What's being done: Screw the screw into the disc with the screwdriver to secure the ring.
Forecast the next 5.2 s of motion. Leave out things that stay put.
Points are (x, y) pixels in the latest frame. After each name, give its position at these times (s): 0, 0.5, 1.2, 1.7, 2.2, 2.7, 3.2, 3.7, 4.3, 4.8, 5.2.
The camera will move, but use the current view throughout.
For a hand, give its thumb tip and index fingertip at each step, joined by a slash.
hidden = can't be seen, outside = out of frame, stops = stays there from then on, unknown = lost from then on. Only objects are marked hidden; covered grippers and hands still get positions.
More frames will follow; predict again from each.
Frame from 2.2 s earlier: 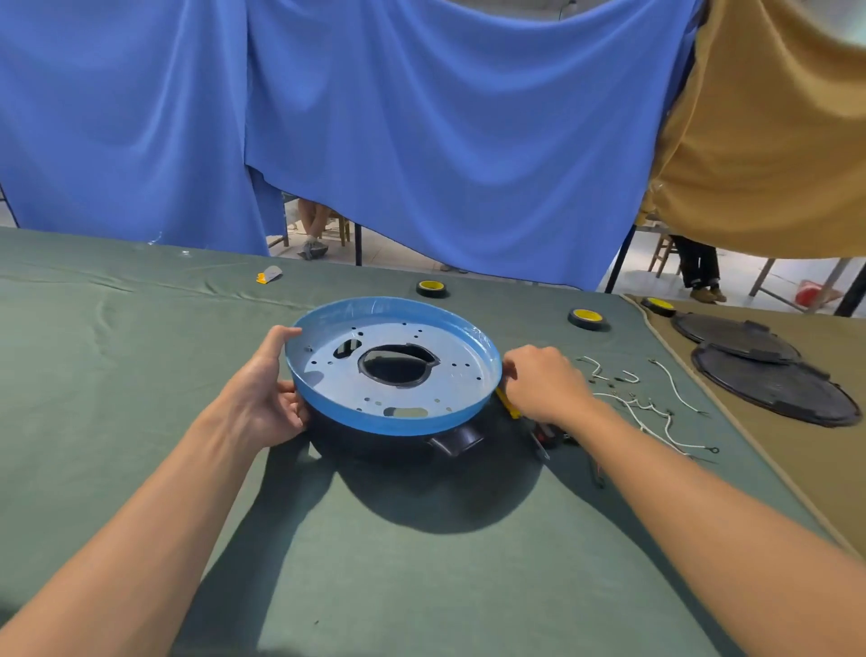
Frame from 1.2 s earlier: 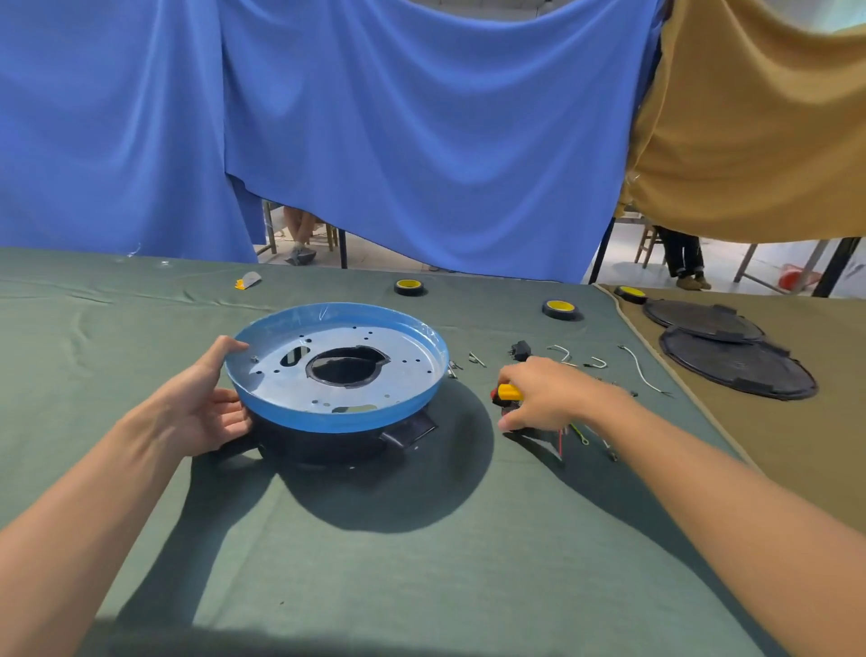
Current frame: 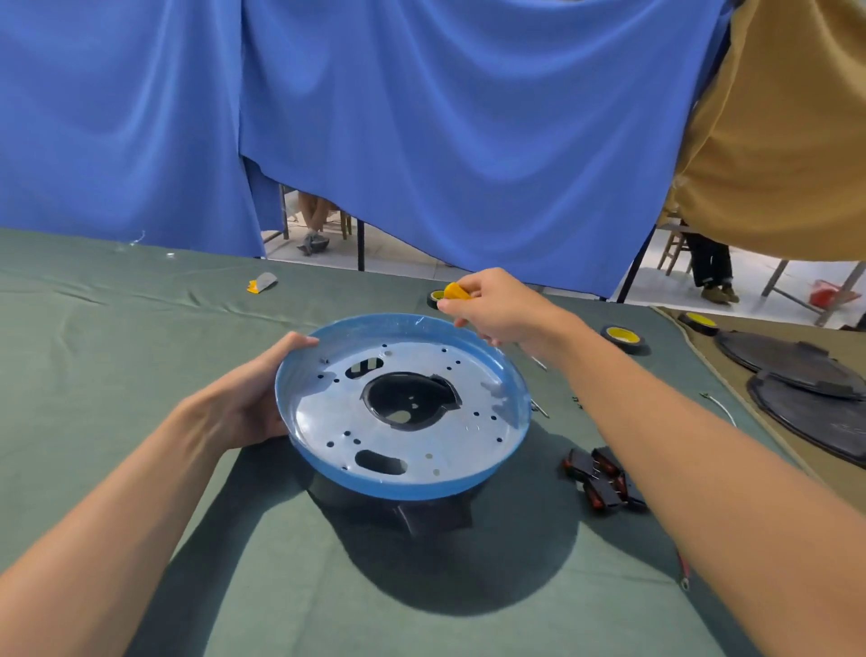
yellow-handled screwdriver: (455, 294) (374, 306) (353, 298) (344, 302) (340, 311) (347, 316) (346, 304) stops
blue perforated metal disc: (405, 402) (421, 409) (427, 410) stops
right hand: (438, 302)/(455, 312) (361, 267)/(374, 287) (347, 258)/(360, 265) (336, 267)/(348, 270) (341, 287)/(326, 284) (358, 297)/(341, 302) (341, 272)/(343, 280) (328, 265)/(358, 274) (318, 276)/(344, 277) (302, 281)/(348, 278) (337, 295)/(329, 300)

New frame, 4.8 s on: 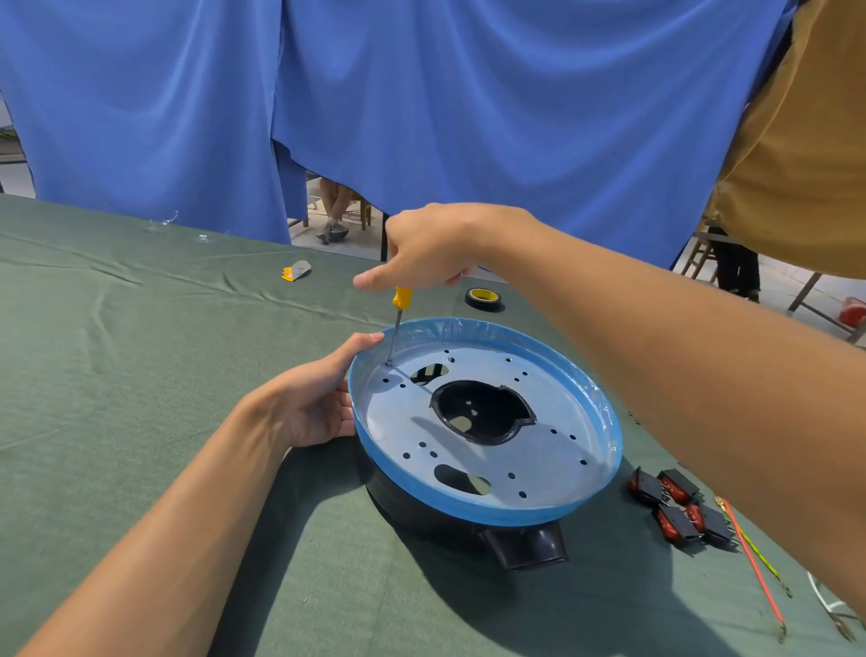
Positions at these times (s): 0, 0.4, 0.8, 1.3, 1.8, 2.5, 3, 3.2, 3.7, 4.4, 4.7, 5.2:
yellow-handled screwdriver: (402, 301) (401, 303) (403, 304) (397, 302) (399, 304) (397, 312) (412, 308) (401, 317) (388, 307) (411, 309) (398, 316) (443, 362)
blue perforated metal disc: (484, 417) (483, 417) (483, 417) (483, 417) (484, 419) (483, 418) (485, 418) (484, 418) (485, 418) (489, 422) (503, 430) (578, 483)
black plastic ring base: (465, 530) (464, 529) (464, 527) (464, 528) (464, 531) (465, 528) (467, 530) (467, 532) (469, 530) (472, 539) (495, 555) outside
left hand: (388, 341)/(399, 386) (389, 340)/(397, 387) (388, 341)/(397, 387) (388, 342)/(396, 387) (389, 343)/(395, 390) (387, 344)/(394, 387) (389, 343)/(395, 386) (390, 343)/(396, 387) (389, 343)/(396, 385) (392, 347)/(395, 391) (392, 372)/(392, 422) (412, 447)/(412, 498)
right hand: (362, 272)/(410, 272) (398, 289)/(390, 294) (395, 273)/(422, 289) (392, 303)/(406, 296) (397, 288)/(417, 303) (392, 302)/(406, 278) (410, 291)/(434, 314) (400, 304)/(410, 292) (383, 277)/(388, 289) (401, 296)/(401, 298) (390, 298)/(392, 295) (424, 339)/(427, 322)

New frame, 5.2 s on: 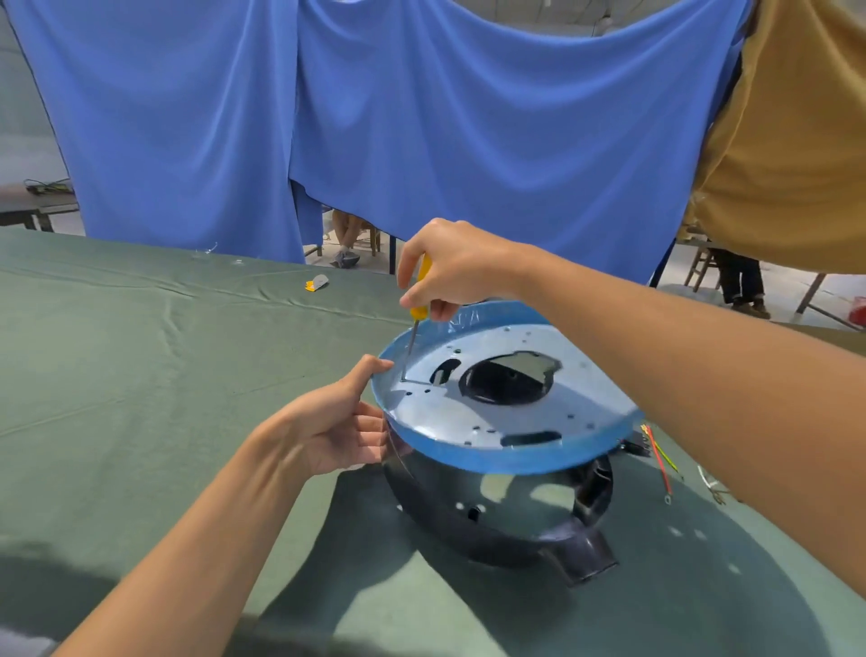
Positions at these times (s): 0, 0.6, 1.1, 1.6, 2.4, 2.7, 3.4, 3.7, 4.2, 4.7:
yellow-handled screwdriver: (418, 313) (436, 342) (426, 345) (417, 351) (416, 353) (413, 355) (420, 356) (420, 354) (415, 355) (411, 358)
blue perforated metal disc: (507, 385) (518, 434) (515, 436) stops
black plastic ring base: (497, 512) (515, 540) (513, 546) stops
left hand: (402, 375)/(405, 416) (419, 373)/(415, 443) (421, 369)/(407, 427) (407, 368)/(413, 380) (426, 388)/(431, 375) (421, 390)/(430, 388) (423, 378)/(435, 387) (427, 380)/(430, 393) (422, 380)/(426, 381) (418, 378)/(431, 385)
right hand: (405, 297)/(407, 289) (425, 333)/(418, 286) (414, 334)/(399, 285) (407, 351)/(382, 305) (405, 341)/(415, 336) (395, 326)/(428, 334) (409, 333)/(431, 342) (400, 336)/(426, 341) (409, 328)/(426, 348) (394, 344)/(421, 345)

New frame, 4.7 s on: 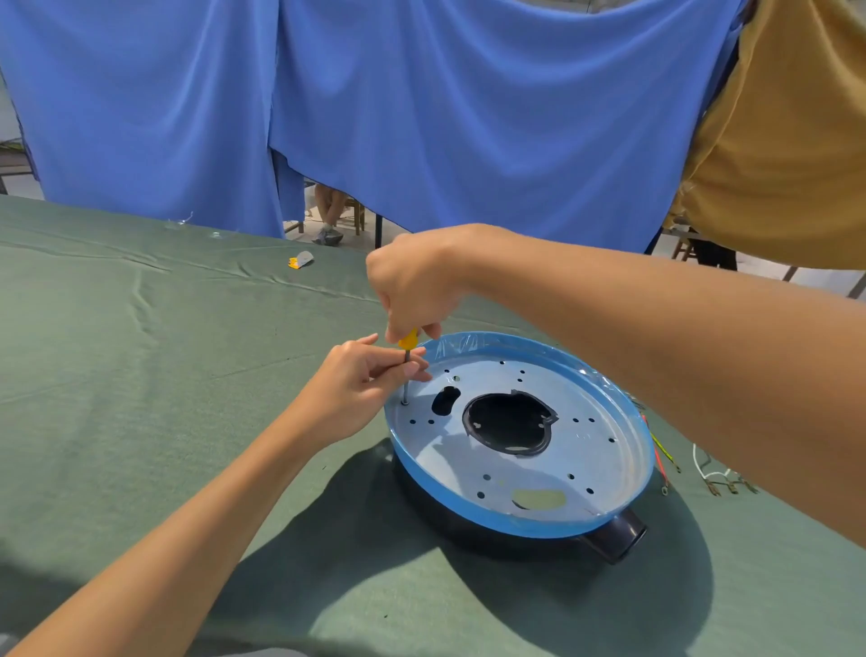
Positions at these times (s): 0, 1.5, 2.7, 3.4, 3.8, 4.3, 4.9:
right hand: (391, 327)/(420, 329) (403, 327)/(416, 323) (387, 330)/(422, 326) (386, 296)/(431, 321) (388, 321)/(428, 324) (416, 331)/(419, 333) (408, 345)/(402, 336)

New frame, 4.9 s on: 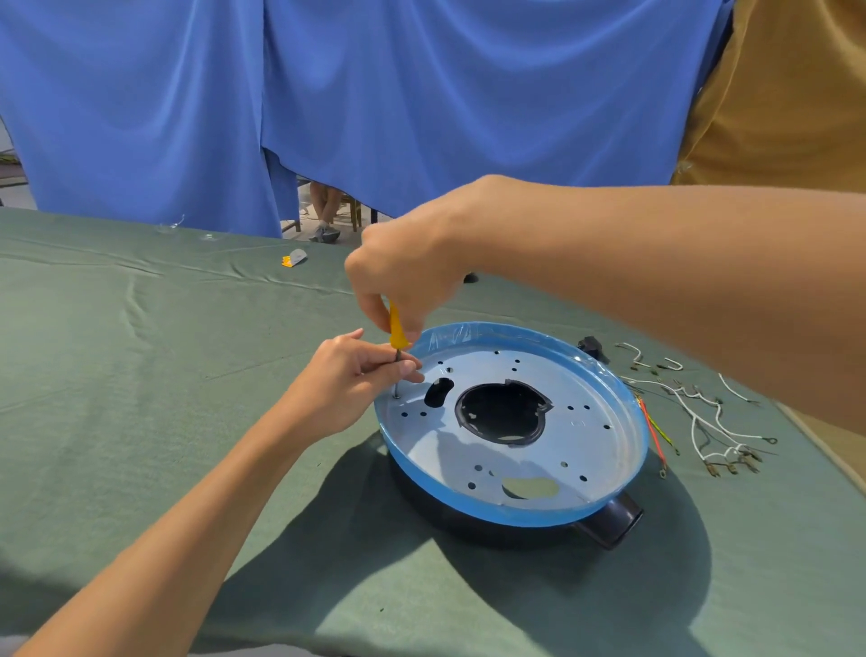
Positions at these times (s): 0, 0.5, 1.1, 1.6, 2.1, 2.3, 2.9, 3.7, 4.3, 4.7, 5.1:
yellow-handled screwdriver: (398, 337) (404, 346) (416, 340) (413, 339) (403, 350) (407, 351) (416, 337) (400, 338) (400, 349) (404, 337) (408, 341)
right hand: (396, 338)/(391, 329) (387, 330)/(422, 321) (420, 329)/(446, 351) (391, 339)/(427, 335) (396, 339)/(411, 315) (399, 336)/(417, 331) (397, 350)/(418, 339) (394, 336)/(408, 342) (392, 340)/(412, 328) (389, 346)/(408, 334) (388, 331)/(425, 324)

